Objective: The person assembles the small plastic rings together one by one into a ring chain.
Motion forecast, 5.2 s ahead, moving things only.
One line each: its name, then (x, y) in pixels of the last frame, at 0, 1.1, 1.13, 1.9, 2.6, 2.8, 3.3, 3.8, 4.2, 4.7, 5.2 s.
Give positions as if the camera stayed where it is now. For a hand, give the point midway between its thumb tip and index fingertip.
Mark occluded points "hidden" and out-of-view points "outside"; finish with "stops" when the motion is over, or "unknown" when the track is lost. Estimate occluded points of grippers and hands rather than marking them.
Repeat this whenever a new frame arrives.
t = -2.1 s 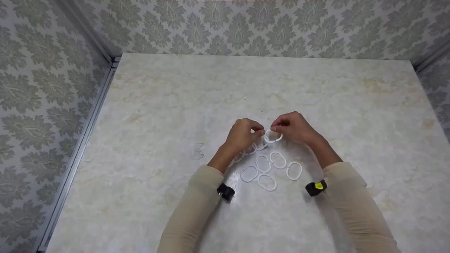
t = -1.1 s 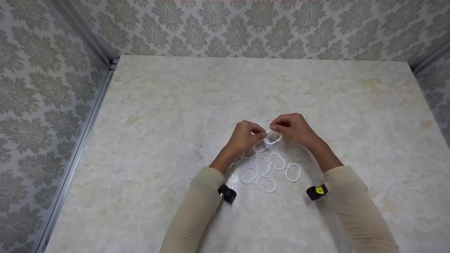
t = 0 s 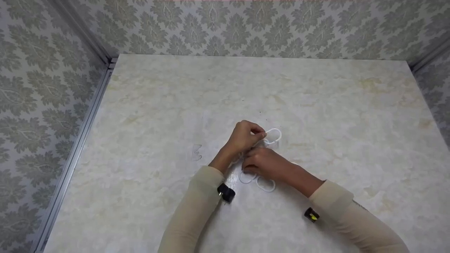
white plastic ring: (247, 175) (253, 170) (254, 170) (279, 139) (285, 138) (282, 140) (280, 141) (280, 139) (290, 135) (290, 133) (288, 132)
left hand: (262, 132) (261, 133) (261, 133) (260, 134) (259, 133) (260, 133) (260, 131) (262, 134) (265, 136) (272, 129) (279, 126)
right hand: (241, 169) (248, 166) (249, 165) (279, 136) (285, 134) (282, 137) (277, 139) (278, 136) (286, 129) (285, 127) (282, 125)

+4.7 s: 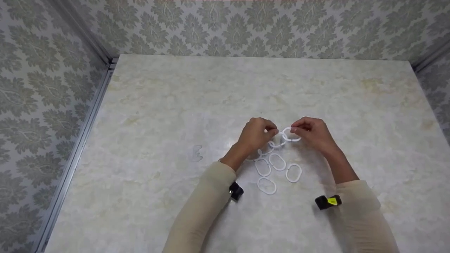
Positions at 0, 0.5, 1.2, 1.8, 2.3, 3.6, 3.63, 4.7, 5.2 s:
white plastic ring: (277, 162) (277, 162) (277, 162) (280, 163) (281, 161) (304, 135) (303, 135) (294, 138) (298, 136)
right hand: (286, 127) (283, 126) (279, 146) (278, 157) (278, 154) (303, 131) (302, 131) (293, 134) (297, 130)

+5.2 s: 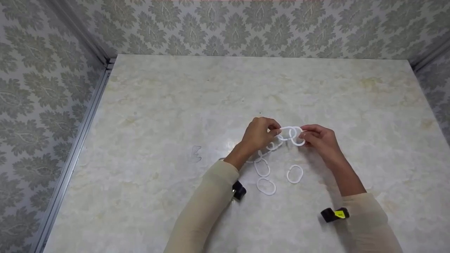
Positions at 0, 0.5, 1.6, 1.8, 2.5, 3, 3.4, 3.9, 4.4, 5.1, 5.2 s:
white plastic ring: (285, 134) (287, 134) (284, 142) (283, 142) (282, 141) (283, 141) (284, 142) (283, 142) (284, 143) hidden hidden
white plastic ring: (262, 167) (262, 167) (262, 167) (262, 167) (261, 166) (267, 167) (278, 166) (302, 149) (302, 143) (301, 140) (306, 136)
left hand: (276, 129) (278, 130) (288, 128) (288, 127) (287, 127) (287, 127) (285, 127) (283, 128) (283, 129) stops
right hand: (296, 130) (299, 124) (294, 125) (280, 144) (261, 169) (269, 168) (278, 159) (298, 139) (299, 133) (299, 130) (304, 126)

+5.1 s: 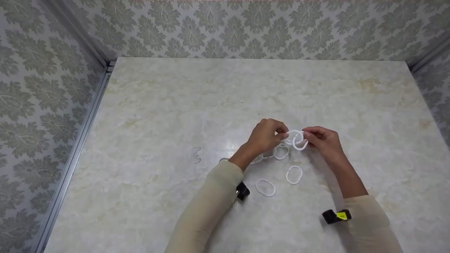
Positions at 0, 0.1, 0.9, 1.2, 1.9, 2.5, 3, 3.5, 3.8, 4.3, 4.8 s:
white plastic ring: (300, 141) (305, 137) (306, 132) (308, 133) (305, 129) (301, 128) (301, 128) (301, 129) (300, 129) (300, 130) (301, 132)
white plastic ring: (266, 188) (266, 188) (266, 188) (266, 188) (266, 188) (266, 188) (264, 189) (263, 188) (266, 186) (307, 160) (316, 139)
left hand: (283, 133) (284, 133) (295, 133) (299, 137) (293, 133) stops
right hand: (298, 131) (302, 127) (307, 122) (306, 123) (309, 123) (276, 171) (264, 192) (263, 189) (266, 185) (302, 149) (311, 130)

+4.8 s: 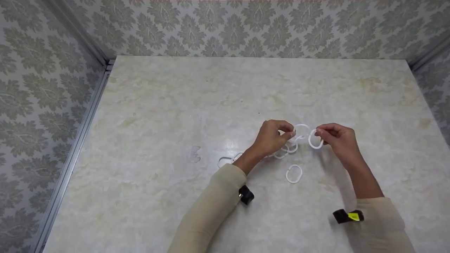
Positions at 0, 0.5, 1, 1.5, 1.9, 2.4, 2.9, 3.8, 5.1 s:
white plastic ring: (293, 143) (297, 146) (300, 148) (301, 147) hidden hidden hidden hidden hidden
white plastic ring: (301, 131) (303, 138) (305, 139) (306, 140) (306, 142) stops
white plastic ring: (294, 174) (294, 174) (294, 174) (294, 174) (294, 174) (294, 174) (294, 174) (294, 172) (329, 142)
left hand: (290, 131) (294, 136) (295, 138) (294, 138) (302, 132) stops
right hand: (311, 129) (311, 125) (320, 123) (321, 126) (321, 127) (323, 130) (304, 158) (290, 171) (326, 135)

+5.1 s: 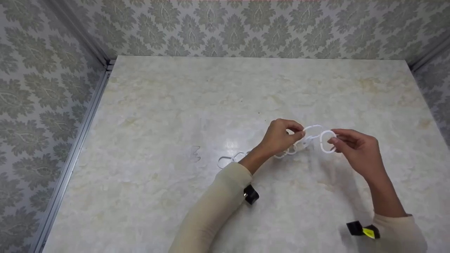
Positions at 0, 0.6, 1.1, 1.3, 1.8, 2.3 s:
white plastic ring: (303, 143) hidden hidden hidden (312, 137) (314, 139)
white plastic ring: (313, 132) (313, 134) (311, 135) (310, 135) (321, 132) (326, 131)
white plastic ring: (328, 141) (320, 127) (320, 127) (323, 125) (324, 121) (335, 123)
left hand: (300, 131) (300, 133) (298, 133) (298, 133) (297, 133) (259, 123)
right hand: (326, 135) (318, 119) (316, 118) (319, 116) (322, 113) (333, 116)

